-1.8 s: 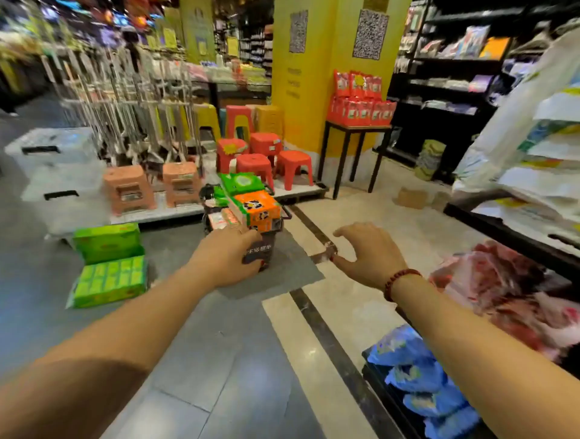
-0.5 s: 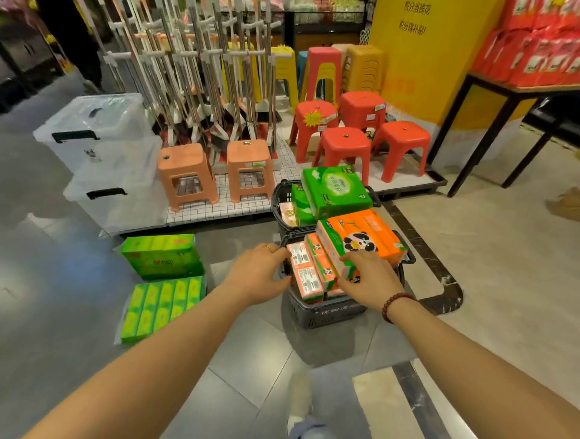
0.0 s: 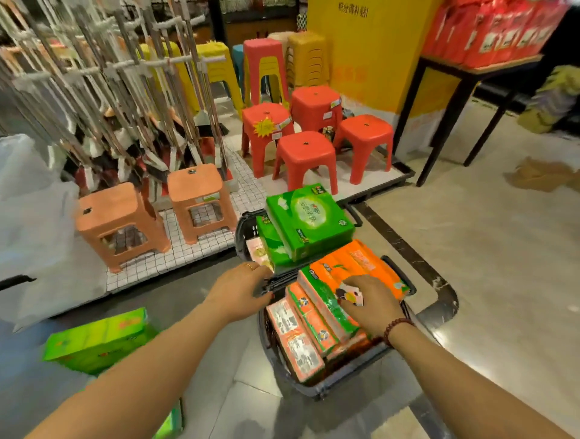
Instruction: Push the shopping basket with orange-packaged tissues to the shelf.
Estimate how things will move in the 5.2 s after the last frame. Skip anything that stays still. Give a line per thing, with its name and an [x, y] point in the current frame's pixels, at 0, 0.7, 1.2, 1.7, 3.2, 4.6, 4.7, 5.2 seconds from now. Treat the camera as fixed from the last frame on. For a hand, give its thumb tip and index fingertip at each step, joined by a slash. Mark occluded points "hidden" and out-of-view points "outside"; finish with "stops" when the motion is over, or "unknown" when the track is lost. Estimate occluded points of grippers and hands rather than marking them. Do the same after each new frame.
black shopping basket with orange tissue packs: [333, 321] [333, 321] [333, 321] [326, 326] [310, 342] outside outside hidden
left hand: [272, 291]/[271, 269] [282, 250]/[290, 243] [283, 274]/[287, 272] [287, 273]/[292, 272] [303, 279]/[291, 283] outside outside unknown
right hand: [338, 298]/[341, 281] [342, 312]/[355, 312] [339, 363]/[351, 375] [355, 367]/[342, 373] [343, 392]/[323, 403] unknown

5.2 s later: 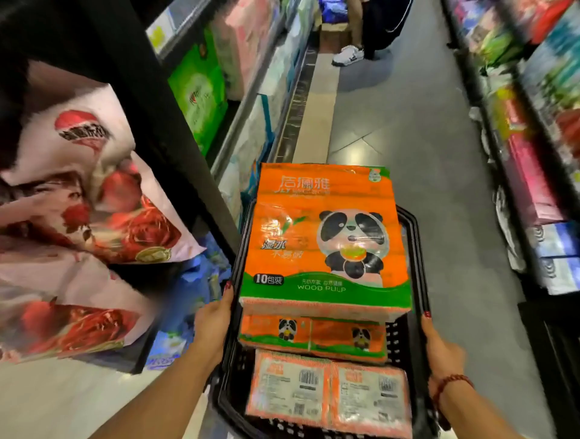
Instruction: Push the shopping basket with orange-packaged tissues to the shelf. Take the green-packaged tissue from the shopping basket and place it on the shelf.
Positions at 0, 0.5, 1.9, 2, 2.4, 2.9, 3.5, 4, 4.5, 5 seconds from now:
black shopping basket with orange tissue packs: [326, 312] [295, 291] [291, 282] stops
left hand: [231, 286]/[233, 307] [231, 271]/[231, 285] [310, 344]/[322, 315] [360, 371]/[373, 335] outside unknown
right hand: [419, 314]/[413, 344] [359, 294]/[357, 315] [399, 413]/[443, 383] outside unknown

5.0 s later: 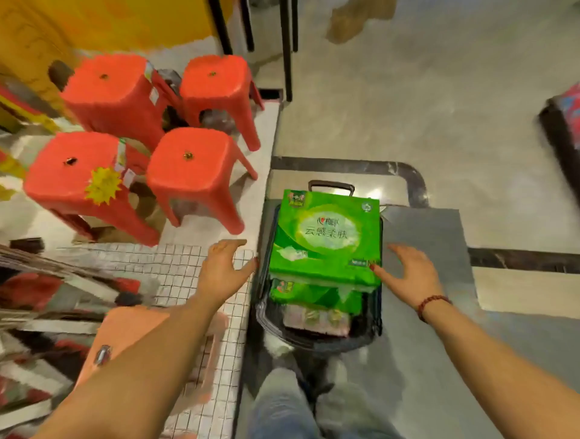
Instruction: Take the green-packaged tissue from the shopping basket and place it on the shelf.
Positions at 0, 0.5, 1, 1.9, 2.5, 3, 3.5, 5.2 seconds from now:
black shopping basket with green and pink tissue packs: [322, 281] [322, 281] [319, 285] [329, 312] [467, 409] outside outside outside
green tissue multipack: [327, 235] [327, 235] [326, 238] [347, 259] [547, 341] outside outside outside
green tissue multipack: [315, 295] [315, 295] [314, 297] [321, 324] [441, 403] outside outside outside
left hand: [253, 260]/[245, 243] [258, 269]/[254, 267] [270, 262]/[274, 268] [275, 273]/[273, 276] [397, 295]/[396, 302] outside outside outside
right hand: [372, 269]/[386, 250] [390, 285]/[397, 286] [379, 278]/[374, 284] [396, 315]/[390, 322] outside outside outside unknown

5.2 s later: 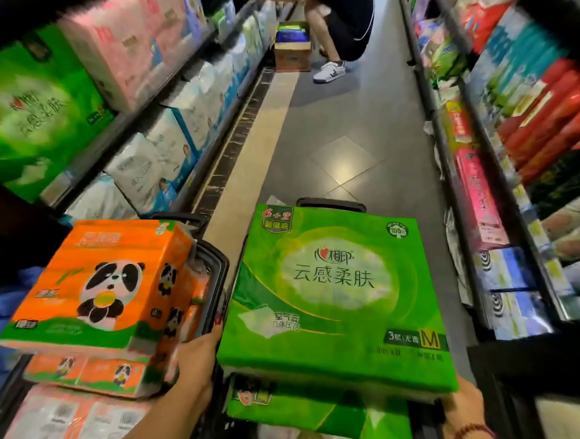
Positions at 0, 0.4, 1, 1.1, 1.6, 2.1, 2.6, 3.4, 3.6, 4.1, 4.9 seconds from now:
black shopping basket with green and pink tissue packs: [326, 371] [313, 383] [312, 384] [312, 382] [290, 400] stops
green tissue multipack: [335, 291] [324, 306] [315, 303] [312, 303] [305, 302] [308, 305] [344, 362] outside [506, 122] outside outside
green tissue multipack: [317, 407] [302, 415] [304, 415] [301, 414] [297, 387] stops
left hand: [222, 331]/[224, 335] [220, 338]/[223, 344] [214, 348]/[220, 357] [212, 345]/[219, 360] [222, 291]/[232, 293] [248, 304]/[248, 302] [217, 373]/[219, 346] [486, 401]/[380, 313] [383, 210]/[314, 201] [326, 20]/[284, 57] outside

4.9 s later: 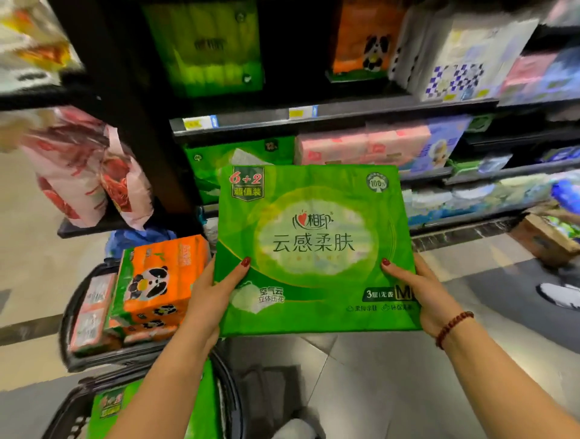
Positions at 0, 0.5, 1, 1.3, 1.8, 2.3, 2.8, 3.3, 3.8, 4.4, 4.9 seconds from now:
green tissue multipack: [314, 247] [307, 162] [296, 69] outside outside outside outside outside outside outside outside
left hand: [247, 263]/[241, 249] [258, 179]/[246, 175] [250, 94]/[234, 90] outside outside outside outside outside outside outside outside
right hand: [382, 267]/[382, 251] [362, 166]/[358, 160] [349, 73]/[340, 69] outside outside outside outside outside outside outside outside

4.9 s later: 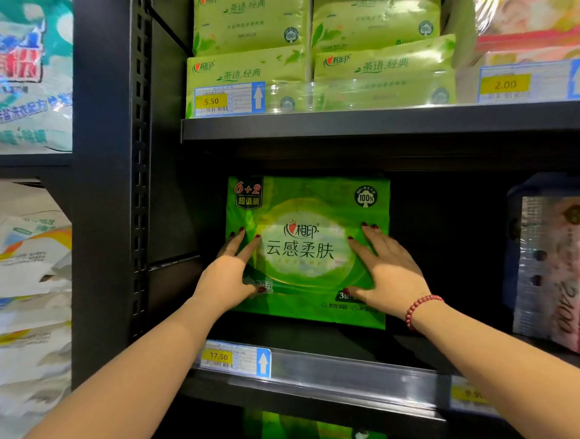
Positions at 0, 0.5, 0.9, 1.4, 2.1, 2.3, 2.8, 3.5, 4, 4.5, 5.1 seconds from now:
left hand: [260, 285]/[257, 231] [262, 289]/[252, 247] outside unknown
right hand: [340, 288]/[347, 231] [344, 303]/[346, 255] outside/[254, 431] unknown

